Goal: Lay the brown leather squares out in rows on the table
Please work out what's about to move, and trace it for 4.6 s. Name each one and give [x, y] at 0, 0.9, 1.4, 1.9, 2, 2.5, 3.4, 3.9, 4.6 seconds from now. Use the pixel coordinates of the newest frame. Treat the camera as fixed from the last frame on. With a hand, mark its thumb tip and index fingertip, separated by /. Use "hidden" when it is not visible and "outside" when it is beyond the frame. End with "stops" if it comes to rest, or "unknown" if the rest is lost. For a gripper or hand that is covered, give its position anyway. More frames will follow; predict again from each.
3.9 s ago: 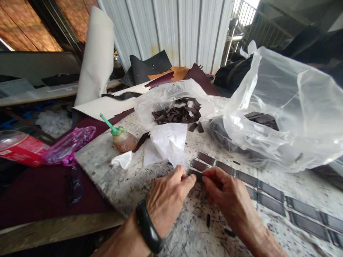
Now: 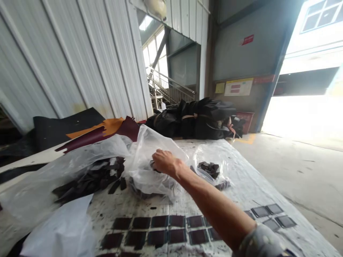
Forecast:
brown leather square: hidden hidden [219, 155] outside outside outside outside outside outside
right hand: [151, 166]/[155, 163] [211, 172]/[214, 173] [223, 157]/[221, 158] outside outside outside outside outside outside

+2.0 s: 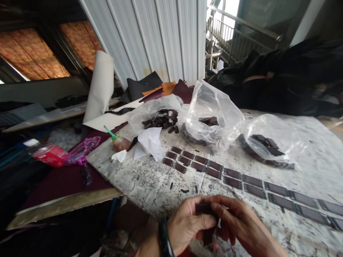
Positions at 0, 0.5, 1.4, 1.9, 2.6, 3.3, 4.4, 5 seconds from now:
brown leather square: [204, 208] [201, 191] [199, 176] [193, 174] stops
brown leather square: hidden [202, 218] hidden hidden hidden hidden [209, 181] [209, 181]
left hand: [222, 220]/[226, 209] [200, 203]/[209, 197] [175, 179]/[187, 174] [181, 178]/[191, 173] [177, 177]/[192, 171] [194, 219]/[205, 190] [190, 193]/[206, 185] [191, 190]/[208, 183]
right hand: [210, 203]/[204, 213] [204, 185]/[204, 191] [199, 179]/[201, 179] [194, 176]/[194, 177] [200, 175]/[198, 180] [191, 202]/[190, 209] [223, 200]/[212, 187] [220, 197]/[209, 186]

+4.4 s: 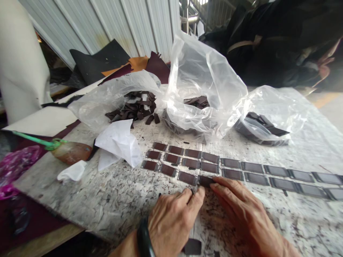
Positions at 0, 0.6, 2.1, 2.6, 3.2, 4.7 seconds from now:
brown leather square: [192, 247] [192, 247] hidden hidden hidden [265, 189]
left hand: [185, 207]/[204, 190] [186, 199]/[204, 183] [205, 206]/[230, 188] [207, 203]/[227, 186] [286, 243]/[243, 187] [243, 200]/[257, 192]
right hand: [228, 205]/[212, 191] [224, 202]/[208, 189] [244, 185]/[238, 188] [241, 186]/[237, 186] [261, 240]/[256, 252] [281, 196]/[276, 202]

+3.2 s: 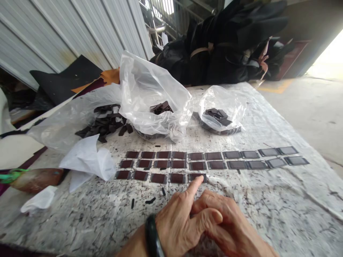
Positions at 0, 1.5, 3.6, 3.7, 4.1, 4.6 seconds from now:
small bunch of brown leather pieces: hidden hidden hidden hidden [153, 111] [154, 98]
left hand: [217, 213]/[200, 177] [202, 188]/[213, 178] [114, 197]/[116, 206] [80, 154]/[91, 154] [85, 122]/[87, 118] [106, 135]/[116, 131]
right hand: [197, 216]/[198, 228] [230, 177]/[229, 183] unknown

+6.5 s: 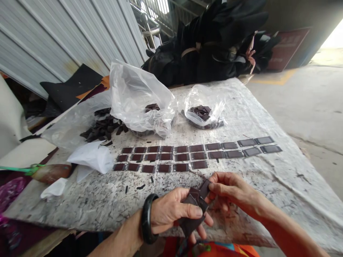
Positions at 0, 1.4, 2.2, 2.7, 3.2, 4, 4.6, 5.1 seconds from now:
stack of brown leather squares: hidden hidden [195, 104] [196, 116] [193, 174] [187, 195] [203, 176] [201, 180]
brown leather square: hidden hidden hidden hidden hidden [220, 168] [216, 162] [216, 161]
left hand: [205, 214]/[209, 207] [141, 112]/[143, 106] [185, 141]/[192, 142] [180, 109]/[187, 110] [187, 157]/[188, 153] [199, 181]/[198, 177] [207, 180]/[213, 165] [215, 167]/[211, 163]

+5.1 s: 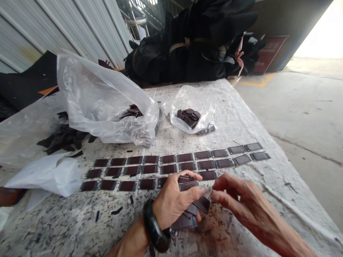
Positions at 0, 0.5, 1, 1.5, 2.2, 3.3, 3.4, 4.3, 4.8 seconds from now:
stack of brown leather squares: [190, 203] [191, 214] [217, 196] [221, 193] [216, 207] [226, 205] [229, 206] hidden hidden
brown leather square: [203, 204] [214, 196] [225, 172] [226, 172] [228, 171] [228, 171] [228, 171] hidden hidden
brown leather square: hidden hidden hidden hidden hidden [257, 194] [258, 188] [250, 167] [250, 166]
left hand: [206, 187]/[202, 180] [215, 202]/[205, 192] [220, 201]/[225, 180] [221, 200]/[225, 174] [237, 182]/[228, 178] [249, 186]/[243, 187] [251, 186]/[245, 186] [241, 185]/[243, 173] [244, 184]/[244, 171]
right hand: [211, 191]/[217, 199] [221, 195]/[227, 202] [244, 183]/[235, 184] [244, 181]/[232, 180] [228, 202]/[227, 203] [270, 187]/[262, 194] [269, 183]/[263, 187] [257, 164]/[252, 164] [258, 164]/[254, 167]

